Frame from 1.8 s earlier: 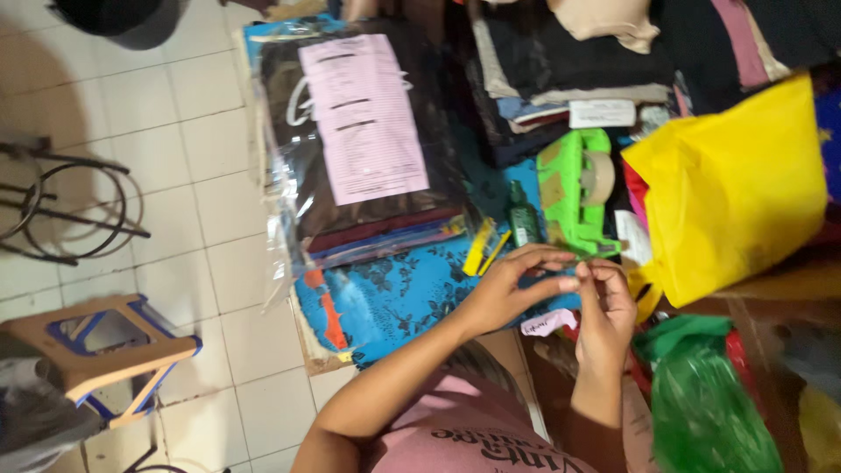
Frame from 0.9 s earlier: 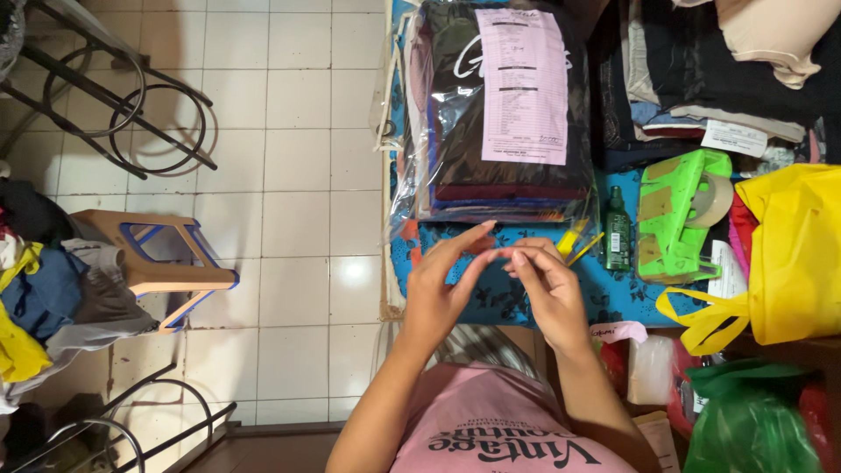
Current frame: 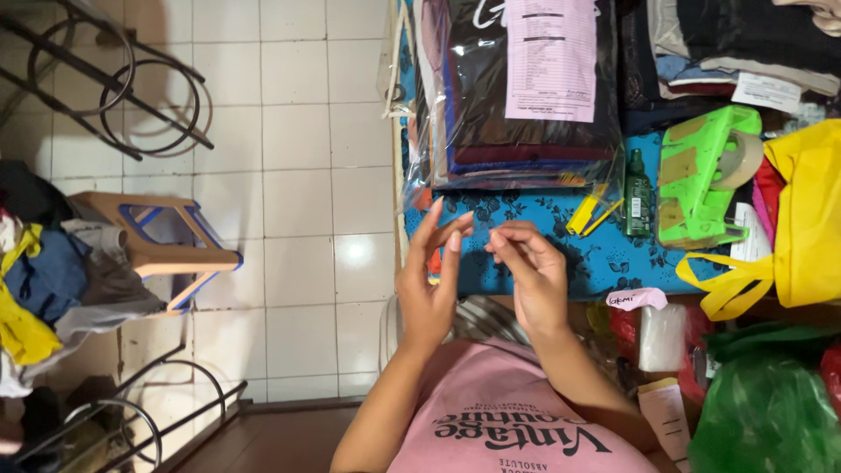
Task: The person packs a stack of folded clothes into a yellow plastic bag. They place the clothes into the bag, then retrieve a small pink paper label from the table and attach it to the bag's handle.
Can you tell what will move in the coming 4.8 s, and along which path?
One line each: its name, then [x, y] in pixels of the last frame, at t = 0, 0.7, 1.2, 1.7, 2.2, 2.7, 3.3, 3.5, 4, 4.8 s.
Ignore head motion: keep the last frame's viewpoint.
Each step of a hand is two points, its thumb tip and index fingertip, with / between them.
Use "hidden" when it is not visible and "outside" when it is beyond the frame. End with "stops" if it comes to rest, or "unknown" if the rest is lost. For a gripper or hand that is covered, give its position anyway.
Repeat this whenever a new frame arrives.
plastic-wrapped stack of folded clothes with pink receipt: [523, 76] [523, 76] [492, 77] [490, 81] [497, 73] [491, 71] [496, 73] [510, 80] [515, 86] [532, 121]
left hand: [455, 243]/[439, 204] [396, 210]/[358, 184] [415, 215]/[406, 212] [429, 219]/[420, 221] [452, 215]/[442, 214] [463, 203]/[453, 198] [455, 216]/[444, 209] [428, 219]/[453, 219] [437, 219]/[448, 203] [452, 244]/[462, 216]
right hand: [498, 244]/[497, 237] [490, 219]/[522, 164] [461, 202]/[496, 135] [480, 212]/[507, 161] [477, 180]/[538, 128] [465, 179]/[520, 129] [493, 198]/[507, 173] [488, 229]/[494, 215] [480, 258]/[480, 248] [436, 239]/[447, 247]

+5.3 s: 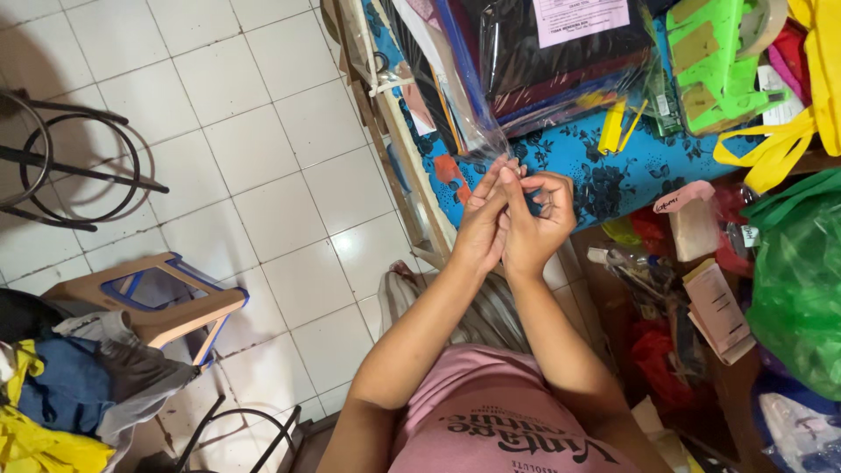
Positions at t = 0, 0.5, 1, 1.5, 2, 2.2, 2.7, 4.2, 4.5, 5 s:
plastic-wrapped stack of folded clothes with pink receipt: [545, 37] [541, 37] [542, 35] [538, 35] [539, 36] [537, 37] [530, 31] outside stops
left hand: [505, 185]/[505, 158] [503, 186]/[503, 160] [502, 186]/[503, 160] [499, 188]/[501, 164] [492, 174]/[504, 170] [491, 176]/[501, 172] [506, 203]/[511, 169] [522, 143]/[528, 120] [530, 139]/[528, 123] [540, 127]/[537, 124]
right hand: [505, 176]/[523, 187] [504, 173]/[519, 185] [497, 178]/[514, 192] [504, 172]/[517, 184] [511, 172]/[522, 184] [511, 182]/[526, 185] [512, 181]/[527, 181] [521, 135]/[537, 134] [525, 137]/[540, 134] [527, 130]/[573, 125]

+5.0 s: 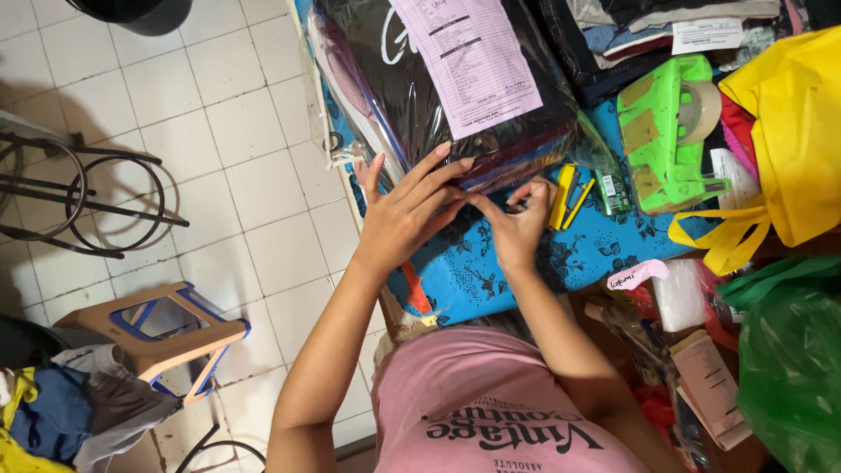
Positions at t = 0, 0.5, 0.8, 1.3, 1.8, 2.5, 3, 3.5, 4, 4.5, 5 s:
plastic-wrapped stack of folded clothes with pink receipt: [447, 72] [441, 70] [439, 64] [443, 64] [443, 82] [450, 87] [447, 90] [436, 103] stops
left hand: [460, 199]/[453, 198] [457, 197]/[453, 198] [476, 190]/[473, 160] [450, 201]/[376, 134] [399, 192]/[351, 153] [415, 206]/[370, 169] [537, 246]/[562, 223] [548, 235]/[567, 227] [547, 235]/[558, 233] [546, 229]/[558, 227] [543, 229]/[557, 229]
right hand: [471, 195]/[516, 192] [491, 179]/[511, 184] [568, 156]/[545, 182] [541, 139]/[557, 124] [516, 200]/[537, 172] [561, 232]/[565, 221] [584, 231]/[592, 221] [562, 239]/[568, 228] [560, 237]/[565, 225] [561, 234]/[567, 228] [564, 238]/[568, 235]

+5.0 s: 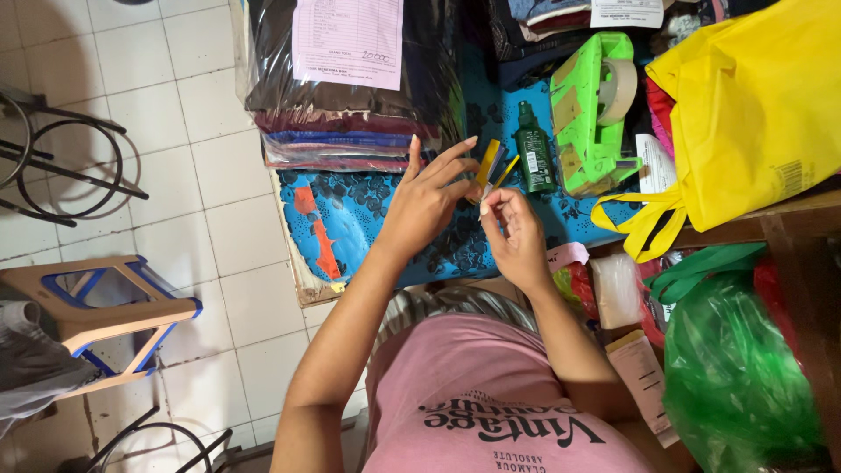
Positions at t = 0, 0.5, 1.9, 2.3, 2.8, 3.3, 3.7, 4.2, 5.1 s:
plastic-wrapped stack of folded clothes with pink receipt: [351, 62] [355, 68] [344, 62] [355, 55] [369, 29] [357, 28] [356, 21] [365, 34] [361, 32]
left hand: [458, 196]/[471, 196] [465, 197]/[472, 197] [408, 198]/[411, 163] [426, 181]/[429, 146] [447, 156]/[432, 67] [433, 120]/[410, 52] [433, 119]/[410, 52] [375, 100]/[346, 34] [308, 46]/outside
right hand: [482, 209]/[486, 205] [496, 203]/[501, 187] [471, 187]/[513, 129] [446, 161]/[463, 118] [481, 111]/[497, 49] [432, 96]/[448, 48] [436, 93]/[452, 48] [450, 94]/[462, 47] [428, 53]/[455, 5]

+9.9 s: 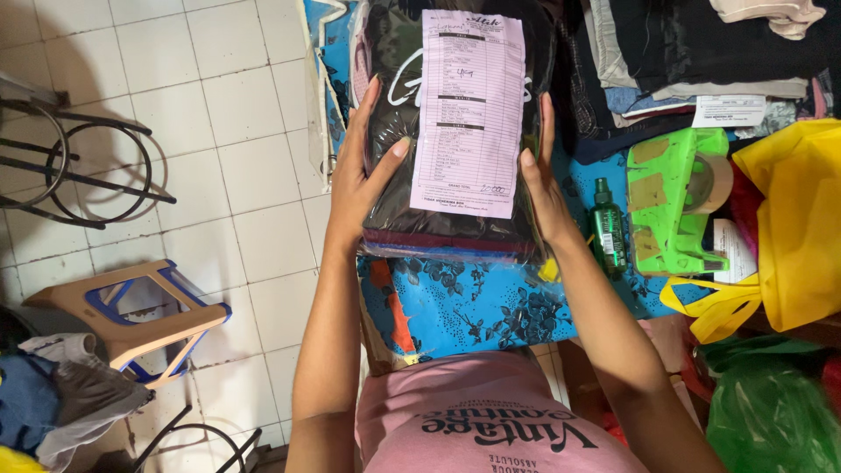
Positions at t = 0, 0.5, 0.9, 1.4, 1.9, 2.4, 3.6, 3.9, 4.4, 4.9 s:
plastic-wrapped stack of folded clothes with pink receipt: [453, 125] [455, 125] [457, 125] [458, 125] [457, 122] [452, 131] [460, 106] [463, 134] [462, 127] [461, 125]
left hand: [408, 143]/[377, 85] [407, 144]/[378, 85] [409, 143]/[381, 86] [410, 143]/[380, 85] [405, 142]/[368, 81] [336, 164]/[355, 121] [327, 45]/outside [380, 72]/[359, 29] [391, 69]/[372, 27] [398, 67]/[372, 18]
right hand: [527, 153]/[550, 98] [529, 154]/[551, 99] [529, 152]/[552, 100] [530, 154]/[551, 100] [533, 151]/[555, 95] [572, 191]/[555, 132] [577, 53]/[563, 20] [548, 80]/[556, 35] [545, 81]/[541, 41] [548, 80]/[542, 42]

